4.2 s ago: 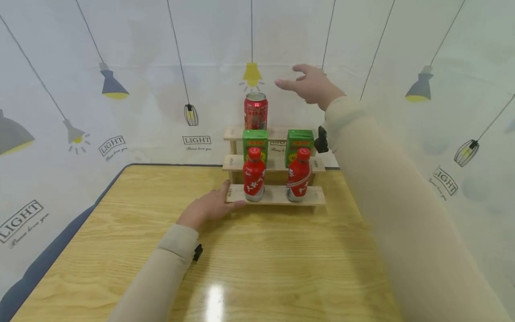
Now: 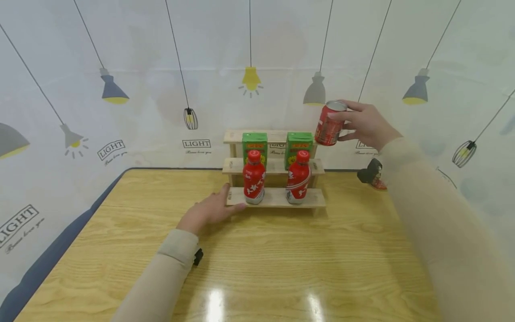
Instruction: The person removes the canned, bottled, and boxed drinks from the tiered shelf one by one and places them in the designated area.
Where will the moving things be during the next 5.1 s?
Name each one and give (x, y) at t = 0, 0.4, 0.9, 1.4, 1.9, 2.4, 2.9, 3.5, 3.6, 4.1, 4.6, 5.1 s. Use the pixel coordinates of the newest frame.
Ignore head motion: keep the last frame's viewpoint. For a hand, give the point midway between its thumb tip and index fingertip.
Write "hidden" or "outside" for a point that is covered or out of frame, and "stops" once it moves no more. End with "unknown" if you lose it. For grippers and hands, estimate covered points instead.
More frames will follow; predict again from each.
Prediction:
red drink can: (330, 123) (344, 129) (347, 152) (344, 167) (342, 171) (343, 172) (346, 172) (343, 176) stops
right hand: (327, 111) (342, 116) (347, 138) (343, 153) (342, 156) (341, 158) (345, 152) (312, 129) (306, 131) (302, 137) (302, 137) (312, 137)

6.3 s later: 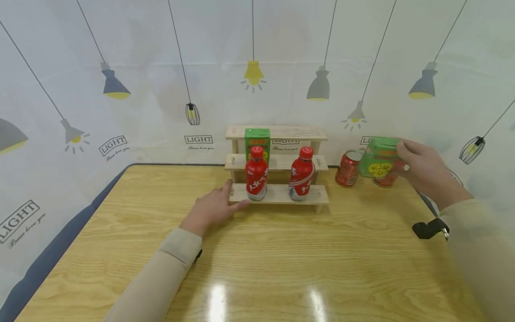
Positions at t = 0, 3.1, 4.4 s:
green drink carton: (380, 158) (407, 195) (406, 189)
right hand: (385, 144) (413, 176) (302, 121)

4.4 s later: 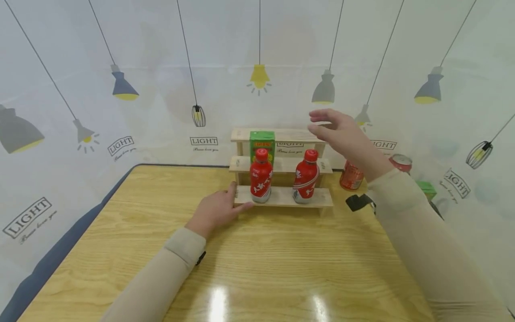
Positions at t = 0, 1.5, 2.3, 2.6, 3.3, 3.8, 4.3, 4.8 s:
green drink carton: (262, 146) (277, 151) (315, 149) (337, 152) (364, 176) (362, 193) stops
right hand: (307, 124) (283, 140) (321, 138) (343, 141) (368, 166) (365, 180) (370, 181) (371, 181)

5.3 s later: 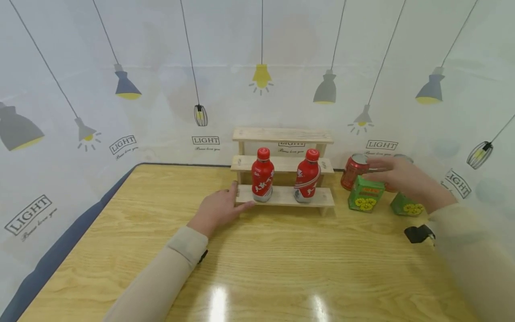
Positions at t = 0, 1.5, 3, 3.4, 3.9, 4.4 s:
red drink bottle: (307, 177) (308, 177) (409, 201) (440, 219) (434, 224) (436, 224)
right hand: (357, 168) (299, 181) (391, 197) (428, 209) (425, 215) (423, 214)

